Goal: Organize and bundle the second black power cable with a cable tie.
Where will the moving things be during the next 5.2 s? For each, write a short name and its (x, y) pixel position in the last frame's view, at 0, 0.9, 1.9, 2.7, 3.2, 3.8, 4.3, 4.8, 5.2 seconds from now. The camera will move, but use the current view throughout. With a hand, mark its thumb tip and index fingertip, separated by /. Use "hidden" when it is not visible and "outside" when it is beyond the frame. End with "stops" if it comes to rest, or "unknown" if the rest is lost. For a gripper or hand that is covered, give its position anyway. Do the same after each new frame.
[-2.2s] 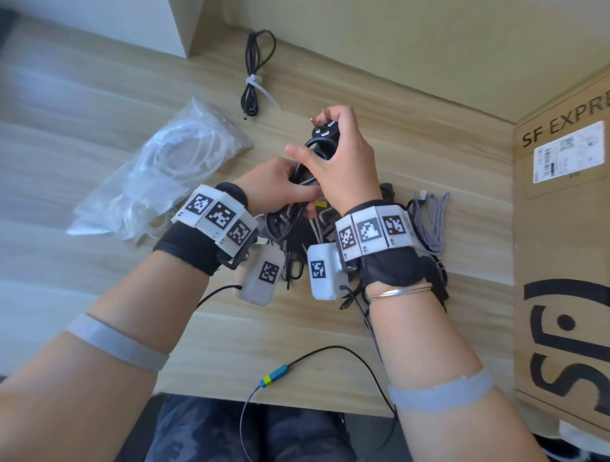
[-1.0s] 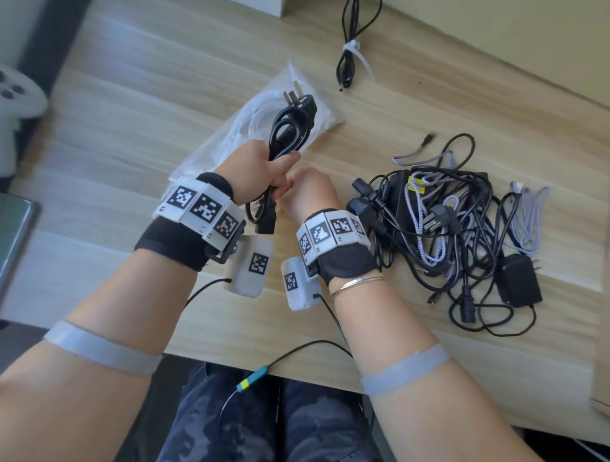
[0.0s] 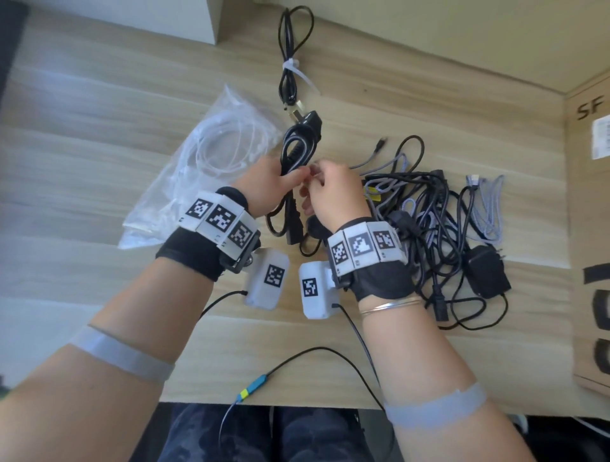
black power cable with three-pin plug: (294, 167) (298, 173) (297, 176) (295, 178) (294, 178) (298, 177) (302, 177) (307, 168) (309, 164)
white cable tie: (311, 173) (300, 167) (301, 160) (300, 159) (303, 160) (302, 160) (309, 166) (300, 165) (305, 158)
left hand: (305, 165)/(296, 183) (303, 186)/(287, 164) (289, 145)/(293, 141) (285, 157)/(295, 165) (292, 158)/(300, 165) (306, 165)/(304, 158) (300, 169)/(295, 167) (294, 176)/(296, 172) (288, 176)/(297, 173)
right hand: (313, 173)/(303, 178) (298, 169)/(307, 172) (299, 162)/(307, 166) (309, 160)/(312, 163) (307, 162)/(311, 162) (304, 151)/(304, 170) (338, 160)/(338, 184) (302, 164)/(315, 182) (303, 171)/(322, 188)

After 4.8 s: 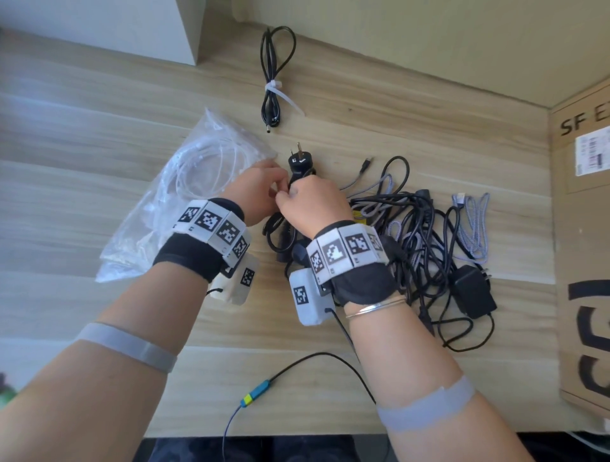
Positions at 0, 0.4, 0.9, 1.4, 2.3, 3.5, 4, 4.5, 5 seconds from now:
black power cable with three-pin plug: (292, 195) (293, 191) (293, 179) (319, 163) (349, 169) (342, 186) (349, 180) (348, 183) (345, 187)
white cable tie: (284, 191) (288, 185) (294, 177) (318, 164) (350, 170) (342, 188) (349, 182) (348, 185) (346, 190)
left hand: (278, 201)/(280, 199) (272, 201)/(280, 200) (296, 178)/(282, 173) (317, 171)/(309, 159) (334, 180)/(343, 181) (331, 170)/(327, 176) (341, 164)/(332, 157) (343, 168)/(344, 179) (339, 180)/(334, 181)
right hand: (286, 191)/(299, 210) (287, 199)/(306, 218) (306, 173)/(309, 196) (316, 168)/(309, 176) (349, 175)/(338, 175) (341, 191)/(339, 180) (346, 186)/(344, 182) (347, 187)/(346, 187) (342, 193)/(346, 203)

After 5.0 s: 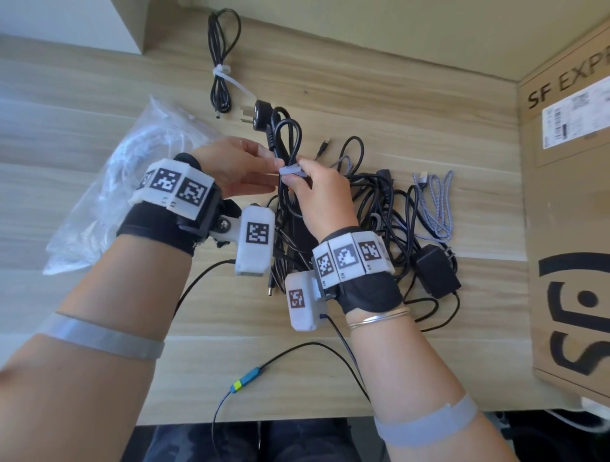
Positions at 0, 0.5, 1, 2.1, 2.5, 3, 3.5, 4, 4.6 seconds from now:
black power cable with three-pin plug: (289, 168) (295, 159) (299, 146) (309, 119) (295, 104) (266, 68) (264, 70) (264, 71) (267, 63)
white cable tie: (291, 171) (298, 158) (296, 149) (318, 124) (299, 103) (264, 61) (260, 60) (260, 59) hidden
left hand: (283, 160)/(274, 161) (302, 157)/(301, 160) (314, 146)/(316, 139) (317, 110)/(328, 104) (291, 111)/(312, 88) (263, 74)/(275, 57) (251, 69)/(263, 74) (245, 52)/(257, 45) (256, 30)/(278, 16)
right hand: (286, 173)/(293, 184) (302, 162)/(298, 164) (314, 147)/(311, 159) (319, 130)/(326, 130) (308, 119)/(312, 106) (282, 96)/(265, 67) (261, 91)/(259, 64) (260, 77)/(259, 63) (286, 76)/(281, 80)

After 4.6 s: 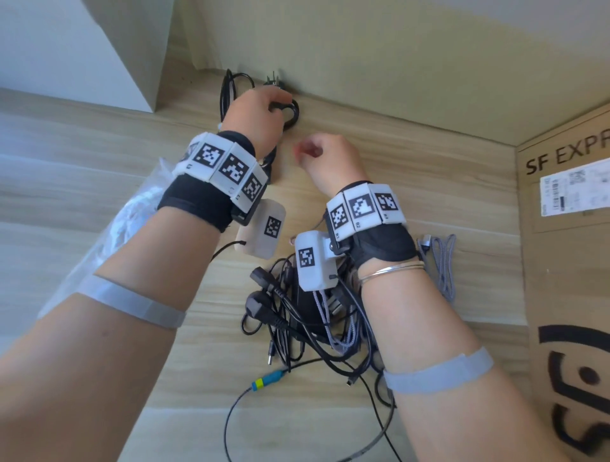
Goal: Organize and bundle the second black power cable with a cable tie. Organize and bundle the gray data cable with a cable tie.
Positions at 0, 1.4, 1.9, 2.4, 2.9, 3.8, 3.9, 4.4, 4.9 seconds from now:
gray braided USB cable: (441, 265) (441, 265) (441, 265) (439, 263) (445, 258) (456, 259) (451, 260) (418, 260) (400, 248)
left hand: (270, 108)/(291, 93) (363, 234)/(364, 221) (405, 228)/(402, 214) (442, 245)/(436, 236) (435, 252)/(444, 245) (465, 230)/(471, 247) (454, 215)/(461, 236) (437, 166)/(441, 185) (395, 159)/(400, 177)
right hand: (296, 149)/(290, 150) (398, 258)/(385, 251) (435, 263)/(426, 259) (444, 266)/(431, 258) (429, 266)/(436, 255) (453, 251)/(443, 242) (455, 256)/(440, 246) (456, 252)/(438, 255) (422, 250)/(419, 230)

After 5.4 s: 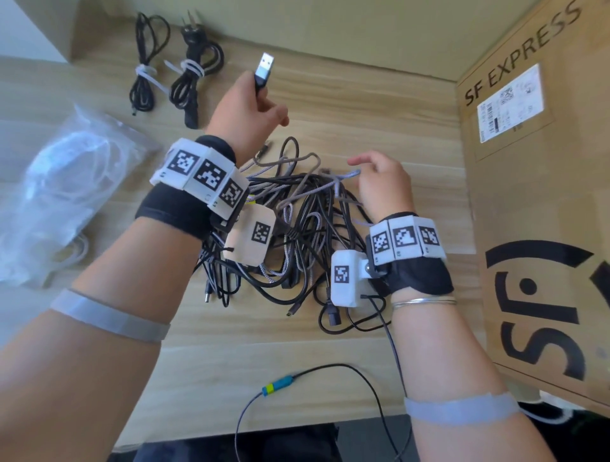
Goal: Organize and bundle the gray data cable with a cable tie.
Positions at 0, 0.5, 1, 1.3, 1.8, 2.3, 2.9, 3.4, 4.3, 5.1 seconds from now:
gray braided USB cable: (310, 174) (293, 160) (292, 155) (295, 181) (310, 166) (300, 143) (301, 146) (296, 152) (309, 139) (286, 129)
left hand: (280, 105)/(264, 101) (262, 107)/(269, 91) (309, 145)/(306, 141) (298, 132)/(288, 128) (316, 172)/(301, 166) (277, 143)/(274, 150) (310, 165)/(308, 168) (313, 153)/(304, 154) (341, 148)/(322, 155) (304, 94)/(299, 122)
right hand: (371, 168)/(346, 161) (307, 155)/(310, 181) (301, 163)/(299, 151) (308, 196)/(304, 183) (333, 159)/(324, 159) (369, 150)/(356, 137) (335, 153)/(322, 152) (334, 167)/(319, 162) (332, 147)/(328, 145) (338, 169)/(338, 175)

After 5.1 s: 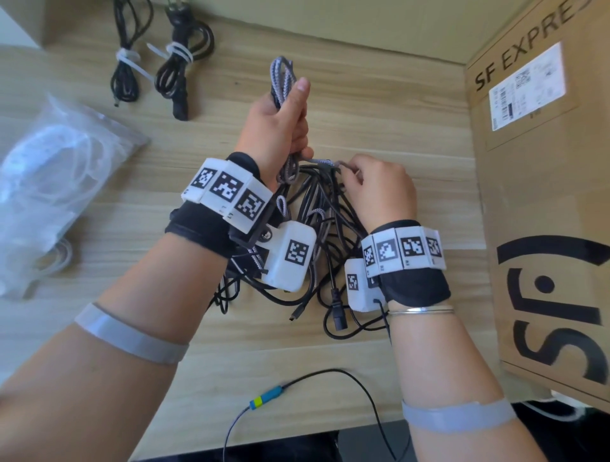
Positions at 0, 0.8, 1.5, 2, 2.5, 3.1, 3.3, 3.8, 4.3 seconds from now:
gray braided USB cable: (285, 119) (305, 131) (319, 132) (290, 114) (275, 105) (280, 107) (276, 107) (264, 99) (256, 95)
tangled bunch of black cables: (297, 238) (297, 238) (297, 238) (297, 238) (304, 233) (302, 230) (303, 226) (307, 220) (307, 214)
left hand: (305, 78)/(301, 111) (331, 122)/(323, 130) (344, 121)/(339, 118) (308, 109)/(304, 105) (289, 97)/(286, 92) (297, 103)/(292, 98) (290, 102)/(285, 92) (277, 99)/(274, 88) (271, 97)/(265, 87)
right hand: (343, 162)/(342, 169) (359, 151)/(352, 148) (335, 145)/(354, 122) (317, 171)/(322, 195) (329, 214)/(334, 217) (289, 177)/(301, 195) (302, 184)/(309, 200) (348, 199)/(334, 198) (352, 182)/(338, 177)

